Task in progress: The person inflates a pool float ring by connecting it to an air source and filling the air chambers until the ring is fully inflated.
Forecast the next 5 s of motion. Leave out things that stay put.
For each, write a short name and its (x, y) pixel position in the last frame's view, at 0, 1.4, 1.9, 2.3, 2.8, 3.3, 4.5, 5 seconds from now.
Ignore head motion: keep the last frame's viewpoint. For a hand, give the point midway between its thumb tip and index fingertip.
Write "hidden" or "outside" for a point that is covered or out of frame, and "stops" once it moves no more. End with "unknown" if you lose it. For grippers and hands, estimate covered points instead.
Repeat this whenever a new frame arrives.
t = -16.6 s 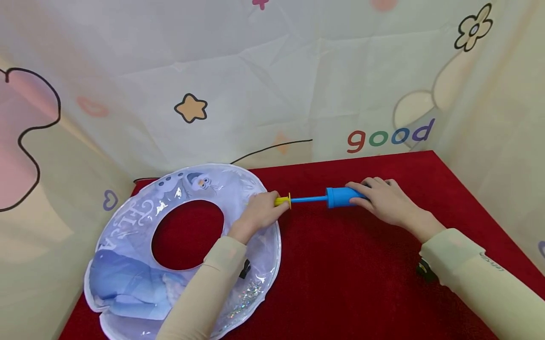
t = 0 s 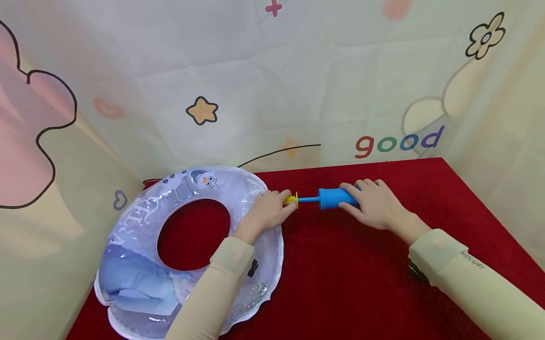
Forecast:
blue hand pump with yellow nozzle: (333, 197) (350, 197) (333, 199) (314, 200) (355, 198) (340, 202) (358, 198) (322, 197)
right hand: (339, 196) (366, 191) (350, 192) (329, 192) (368, 189) (349, 194) (372, 191) (336, 191)

